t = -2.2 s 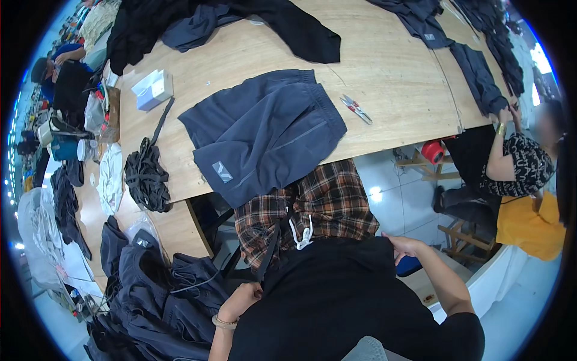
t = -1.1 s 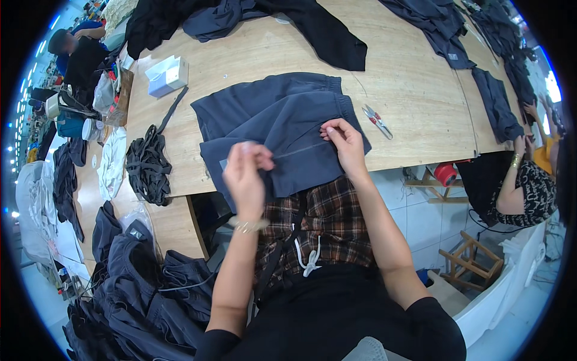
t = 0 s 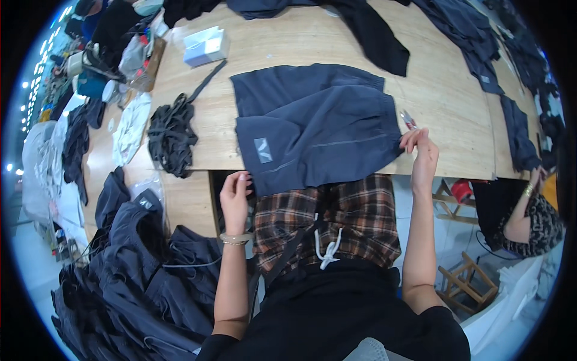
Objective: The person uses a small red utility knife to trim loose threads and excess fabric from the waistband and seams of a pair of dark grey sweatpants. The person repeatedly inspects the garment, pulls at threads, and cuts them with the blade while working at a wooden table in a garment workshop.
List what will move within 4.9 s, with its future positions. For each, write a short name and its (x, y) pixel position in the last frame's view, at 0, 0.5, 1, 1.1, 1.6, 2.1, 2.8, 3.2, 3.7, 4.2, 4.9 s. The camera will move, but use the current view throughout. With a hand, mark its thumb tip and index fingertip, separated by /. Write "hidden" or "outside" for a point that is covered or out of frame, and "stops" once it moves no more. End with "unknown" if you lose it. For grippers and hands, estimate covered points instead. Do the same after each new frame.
dark grey shorts: (316, 129) (315, 128) (319, 124) (315, 107) (353, 94) (324, 121) (324, 120) (324, 121) (329, 120) (330, 119) (327, 126)
red thread snips: (409, 121) (409, 125) (365, 119) (345, 117) (453, 31) (363, 185) (378, 173) (411, 134) (372, 140) (377, 124) (408, 131)
left hand: (242, 175)/(248, 173) (259, 182)/(254, 178) (282, 152)/(283, 136) (302, 135)/(305, 122) (294, 90)/(277, 88) (323, 175)/(307, 141) (291, 153)/(315, 151) (288, 151)/(318, 150) (323, 157)/(312, 129) (326, 152)/(336, 128) (302, 134)/(305, 107)
right hand: (414, 130)/(408, 145) (407, 133)/(416, 130) (369, 120)/(367, 104) (324, 133)/(323, 110) (428, 32)/(430, 38) (339, 192)/(347, 183) (345, 175)/(357, 138) (396, 123)/(410, 114) (355, 146)/(347, 145) (360, 133)/(352, 127) (386, 126)/(393, 120)

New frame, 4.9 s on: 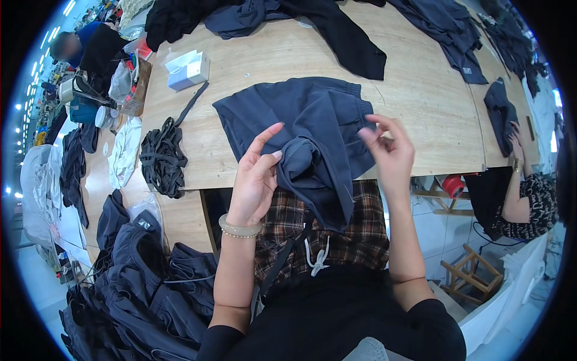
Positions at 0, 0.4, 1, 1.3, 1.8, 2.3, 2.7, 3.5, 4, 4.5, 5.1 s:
dark grey shorts: (305, 140) (304, 137) (300, 131) (300, 133) (296, 130) (297, 133) (301, 135) (291, 42) outside outside outside
red thread snips: (383, 137) (366, 154) (338, 115) (332, 115) (334, 149) (330, 145) (415, 135) outside hidden hidden hidden
left hand: (278, 153)/(280, 125) (275, 153)/(280, 130) (302, 148)/(300, 136) (297, 140)/(301, 140) (300, 140)/(303, 141) (284, 137)/(289, 141) (207, 193)/(210, 194) (123, 109)/(138, 96) (95, 73)/(113, 53) (221, 149)/(221, 139) (239, 127)/(231, 98)
right hand: (359, 135)/(366, 129) (331, 149)/(328, 154) (306, 125)/(306, 132) (333, 118)/(334, 126) (319, 151)/(330, 153) (330, 140)/(329, 145) (404, 129)/(404, 135) outside unknown

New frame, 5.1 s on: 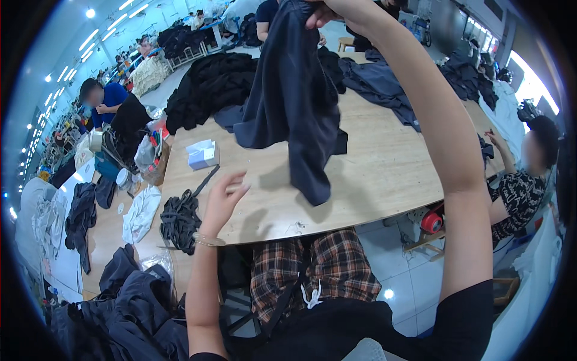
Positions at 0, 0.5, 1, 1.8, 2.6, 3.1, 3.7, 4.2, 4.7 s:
dark grey shorts: (293, 95) (292, 96) (314, 146) (323, 205) (326, 202) (315, 199) (410, 104) (408, 115) (408, 115)
red thread snips: hidden hidden hidden (317, 159) (314, 136) (330, 135) (449, 54) (276, 123) (267, 155)
dark grey shorts: (227, 118) (227, 118) (227, 118) (227, 118) (227, 118) (227, 118) (227, 118) (227, 118) (229, 80)
left hand: (250, 189)/(244, 171) (292, 129)/(292, 119) (280, 148)/(295, 139) (270, 147)/(288, 143) (272, 145)/(291, 139) (260, 146)/(278, 144) (248, 184)/(250, 180) (267, 190)/(256, 177) (261, 190)/(234, 176)
right hand: outside outside (290, 16)/(293, 25) (295, 141)/(303, 133) (308, 142)/(325, 133) (313, 144)/(312, 140) (442, 49)/(446, 50) (277, 124)/(277, 123) (259, 155)/(265, 165)

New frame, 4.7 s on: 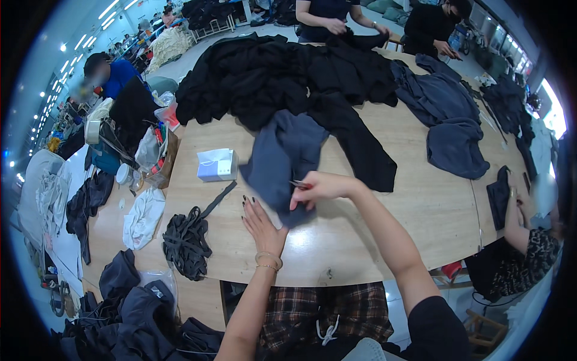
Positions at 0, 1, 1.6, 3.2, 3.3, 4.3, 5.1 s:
red thread snips: (302, 185) (344, 166) (398, 204) (459, 233) (450, 231) (379, 297) (378, 303)
dark grey shorts: (283, 162) (313, 227) (327, 267) (374, 342) (374, 342) (361, 336) (363, 340)
left hand: (286, 217)/(255, 199) (302, 254)/(313, 226) (239, 262)/(234, 252) (308, 279)/(312, 239) (338, 294)/(345, 249) (348, 306)/(352, 289) (353, 310)/(356, 293)
right hand: (292, 185)/(297, 196) (340, 176)/(338, 172) (392, 211)/(395, 211) (432, 261)/(433, 261) (422, 260)/(426, 259) (370, 307)/(385, 293) (368, 312)/(385, 301)

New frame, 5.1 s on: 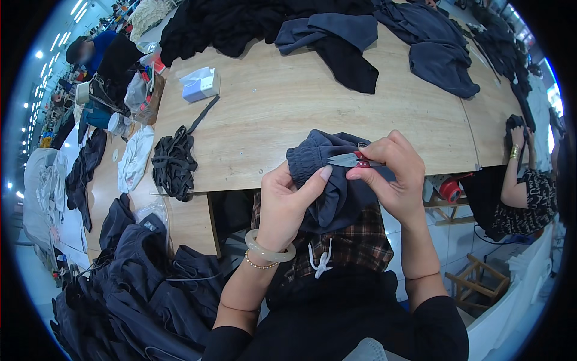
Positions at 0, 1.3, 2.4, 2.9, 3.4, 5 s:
red thread snips: (354, 161) (349, 162) (356, 90) (340, 98) (345, 144) (413, 138)
dark grey shorts: (335, 182) (322, 104) (324, 170) stops
left hand: (327, 172)/(328, 154) (387, 81)/(318, 67) (296, 200)/(305, 177) (317, 159)/(319, 152) (317, 152)/(320, 145) unknown
right hand: (345, 175)/(362, 158) (325, 161)/(300, 148) (340, 99)/(342, 106) (334, 103)/(337, 99) (341, 155)/(348, 136) (399, 139)/(395, 149)

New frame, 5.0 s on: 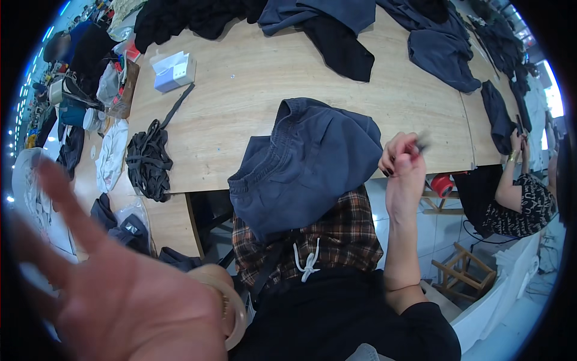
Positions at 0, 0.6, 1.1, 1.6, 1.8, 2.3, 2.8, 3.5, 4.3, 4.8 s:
red thread snips: (418, 145) hidden hidden (470, 198) (355, 173) (330, 174) (319, 166) (385, 116) (319, 171) (318, 170)

